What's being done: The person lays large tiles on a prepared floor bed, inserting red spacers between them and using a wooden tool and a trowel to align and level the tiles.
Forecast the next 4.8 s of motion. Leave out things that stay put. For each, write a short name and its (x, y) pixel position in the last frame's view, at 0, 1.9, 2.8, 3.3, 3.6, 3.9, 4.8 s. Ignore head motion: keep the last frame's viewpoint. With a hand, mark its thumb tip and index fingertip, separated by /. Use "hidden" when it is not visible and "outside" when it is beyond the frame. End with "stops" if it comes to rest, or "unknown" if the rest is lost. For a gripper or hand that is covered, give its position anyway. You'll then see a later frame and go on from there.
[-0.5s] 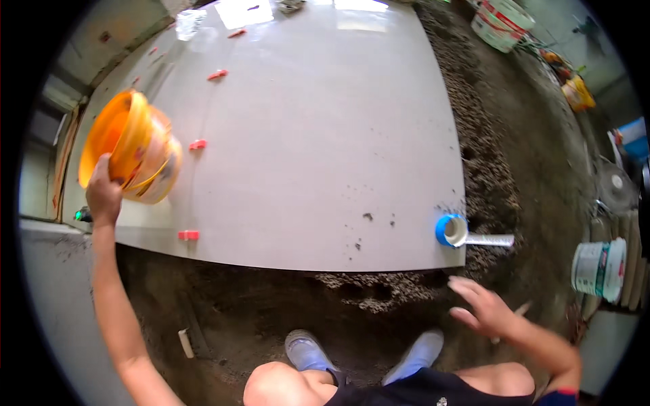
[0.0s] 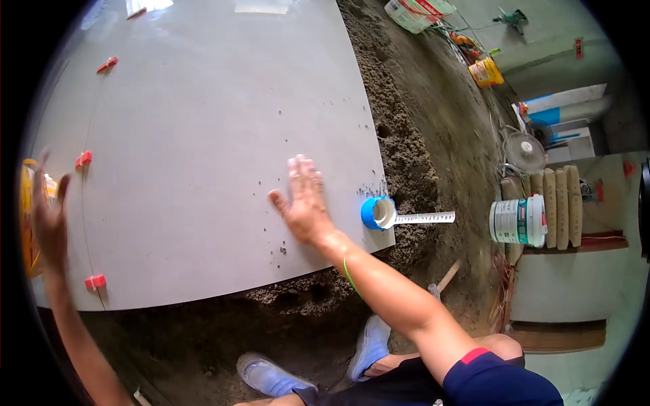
blue-based height gauge with upright ruler: (380, 213) (380, 213) (380, 213) (380, 213) (380, 213) (380, 213) (279, 53)
left hand: (63, 179)/(47, 157) (267, 332)/(269, 315) (262, 114)/(238, 93) (254, 116)/(229, 94) (258, 117)/(231, 93) (262, 130)/(238, 109) (285, 57)/(274, 35)
right hand: (269, 197)/(295, 159) (378, 198)/(396, 179) (327, 118)/(337, 92) (309, 78)/(325, 64) (314, 79)/(326, 66) (311, 78)/(322, 66) (323, 75)/(331, 65)

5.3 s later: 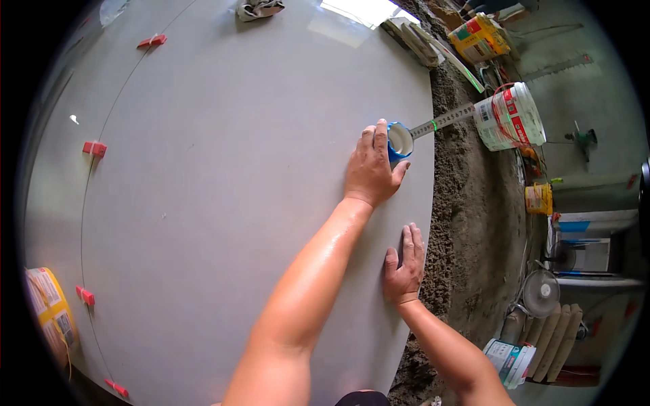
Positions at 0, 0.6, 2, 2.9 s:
rectangular tile beating float with long handle: (415, 43) (415, 43) (384, 154) (371, 192)
left hand: (406, 162)/(382, 120) (345, 179)/(336, 141) (257, 226)/(231, 189) (200, 307)/(161, 285)
right hand: (390, 251)/(407, 229) (407, 221)/(419, 198) (392, 216)/(405, 223) (383, 258)/(369, 269)

